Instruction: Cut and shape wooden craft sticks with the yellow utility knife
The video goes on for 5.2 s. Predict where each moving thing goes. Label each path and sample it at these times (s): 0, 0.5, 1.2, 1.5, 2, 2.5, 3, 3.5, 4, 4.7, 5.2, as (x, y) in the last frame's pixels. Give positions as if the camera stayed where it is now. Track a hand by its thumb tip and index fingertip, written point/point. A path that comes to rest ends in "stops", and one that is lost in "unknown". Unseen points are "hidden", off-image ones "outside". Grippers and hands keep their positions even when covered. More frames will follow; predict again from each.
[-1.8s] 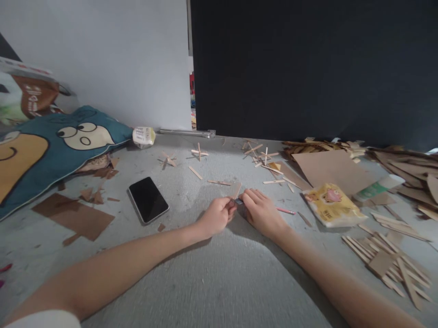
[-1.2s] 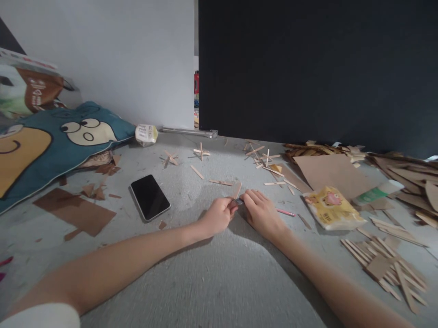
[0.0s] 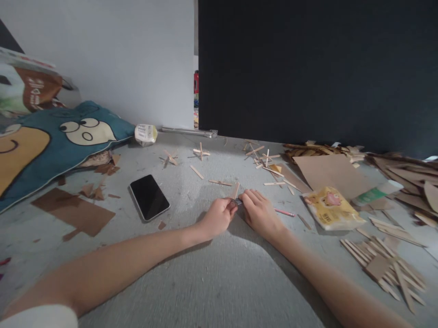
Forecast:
wide wooden craft stick: (237, 191) (236, 189) (232, 185) (233, 184) (231, 182) (231, 183) (239, 189) (243, 194) (244, 196) (241, 195) (240, 192)
yellow utility knife: (239, 202) (240, 200) (248, 196) (249, 201) (244, 207) stops
left hand: (240, 207)/(230, 212) (240, 198)/(232, 213) (235, 191)/(235, 206) (238, 193)/(238, 193) (234, 191)/(232, 193) (235, 193)/(228, 198) (240, 194)/(234, 208) (244, 199)/(235, 213) (244, 201)/(235, 214) (245, 201)/(232, 213) (243, 197)/(233, 213)
right hand: (248, 204)/(240, 208) (250, 204)/(240, 206) (247, 198)/(243, 199) (244, 199)/(246, 205) (239, 205)/(234, 202) (240, 204)/(239, 207) (245, 203)/(238, 201) (249, 203)/(239, 205) (248, 204)/(240, 211) (248, 204)/(233, 202) (248, 205)/(233, 201)

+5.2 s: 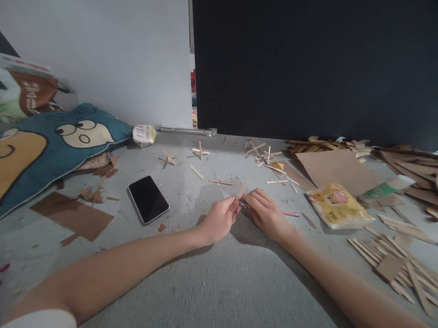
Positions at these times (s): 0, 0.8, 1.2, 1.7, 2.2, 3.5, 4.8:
left hand: (243, 197)/(234, 213) (243, 201)/(241, 197) (241, 199)/(241, 196) (240, 196)/(241, 204) (242, 197)/(238, 212) (244, 199)/(236, 213) (245, 205)/(236, 215)
right hand: (249, 204)/(234, 201) (249, 207)/(235, 193) (250, 204)/(238, 192) (252, 201)/(242, 203) (249, 201)/(241, 205) (250, 204)/(240, 207) (249, 203)/(242, 210)

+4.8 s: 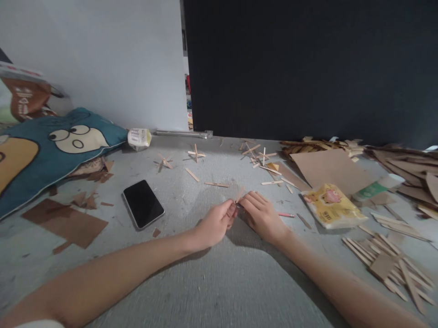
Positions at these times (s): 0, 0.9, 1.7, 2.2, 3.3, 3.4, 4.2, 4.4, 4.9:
wide wooden craft stick: (239, 196) (235, 191) (240, 195) (241, 197) (244, 205) stops
left hand: (240, 208)/(231, 219) (233, 200)/(230, 216) (236, 203)/(235, 220) (235, 206)/(236, 217) (233, 213)/(240, 216) (233, 212)/(238, 218) (237, 210)/(233, 227) stops
right hand: (244, 206)/(238, 213) (254, 194)/(244, 193) (245, 207)/(234, 209) (248, 206)/(237, 208) (249, 211)/(237, 214) (249, 211)/(237, 213) (247, 210)/(239, 218) stops

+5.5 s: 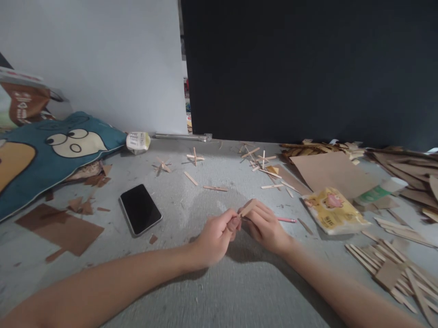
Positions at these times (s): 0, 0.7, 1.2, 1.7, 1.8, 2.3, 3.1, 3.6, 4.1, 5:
wide wooden craft stick: (246, 209) (242, 207) (241, 208) (240, 205) (240, 205) (240, 205) (241, 205) (240, 203) (234, 196) (239, 207)
left hand: (237, 217)/(234, 233) (236, 218)/(231, 232) (237, 217)/(232, 232) (237, 221)/(233, 231) (239, 221)/(233, 230) (239, 215)/(233, 230) (239, 212)/(233, 229) (235, 210)/(232, 228) (234, 208)/(235, 203) (235, 213)/(240, 213)
right hand: (247, 217)/(238, 223) (243, 215)/(238, 223) (243, 216)/(236, 221) (242, 214)/(238, 223) (242, 214)/(238, 223) (244, 214)/(237, 221) (243, 214)/(234, 219) (245, 212)/(234, 214) (244, 210)/(233, 201) (241, 211)/(237, 212)

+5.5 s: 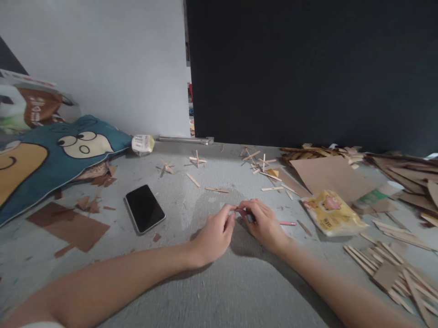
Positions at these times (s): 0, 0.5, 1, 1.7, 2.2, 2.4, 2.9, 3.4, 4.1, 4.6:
wide wooden craft stick: (240, 208) (240, 209) (229, 196) (231, 198) (226, 190) (226, 191) (230, 193) (234, 197) stops
yellow utility knife: (249, 218) (248, 216) (244, 226) (247, 210) stops
thin wooden stick: (272, 189) (272, 189) (272, 189) (269, 188) (259, 184) (236, 198) (234, 203) (235, 204) (234, 203) (237, 198)
left hand: (236, 214)/(241, 214) (236, 214)/(240, 213) (229, 202)/(228, 204) (227, 203)/(228, 206) (223, 200)/(228, 197) (224, 201)/(230, 198) (228, 203)/(231, 198) (229, 204)/(235, 202) (227, 203)/(232, 196) (230, 206)/(238, 197)
right hand: (247, 212)/(239, 213) (247, 211)/(240, 214) (245, 218)/(236, 224) (272, 189)/(273, 186) (256, 184)/(254, 185) (235, 200)/(234, 203) (231, 205)/(233, 205) (233, 208)/(237, 211) (231, 201)/(237, 209) (234, 206)/(240, 223)

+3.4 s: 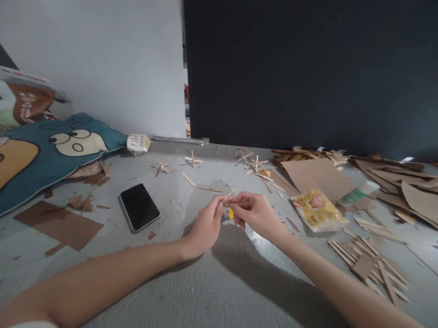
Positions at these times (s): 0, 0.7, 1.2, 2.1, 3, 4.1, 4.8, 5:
wide wooden craft stick: (228, 196) (226, 194) (228, 197) (223, 198) (221, 195) (222, 205) stops
thin wooden stick: (229, 201) (227, 201) (230, 196) (233, 196) (238, 197) (245, 185) (240, 183) (240, 183)
left hand: (223, 203)/(229, 201) (221, 202)/(226, 195) (224, 205)/(232, 196) (222, 205)/(224, 191) (227, 209)/(238, 200) (215, 197)/(224, 195) (196, 186)/(189, 176) (198, 181)/(191, 172)
right hand: (227, 205)/(230, 209) (225, 199)/(230, 207) (227, 204)/(233, 221) (227, 203)/(229, 219) (228, 204)/(230, 219) (260, 182)/(256, 186) (252, 210)/(252, 211) (264, 221)/(263, 225)

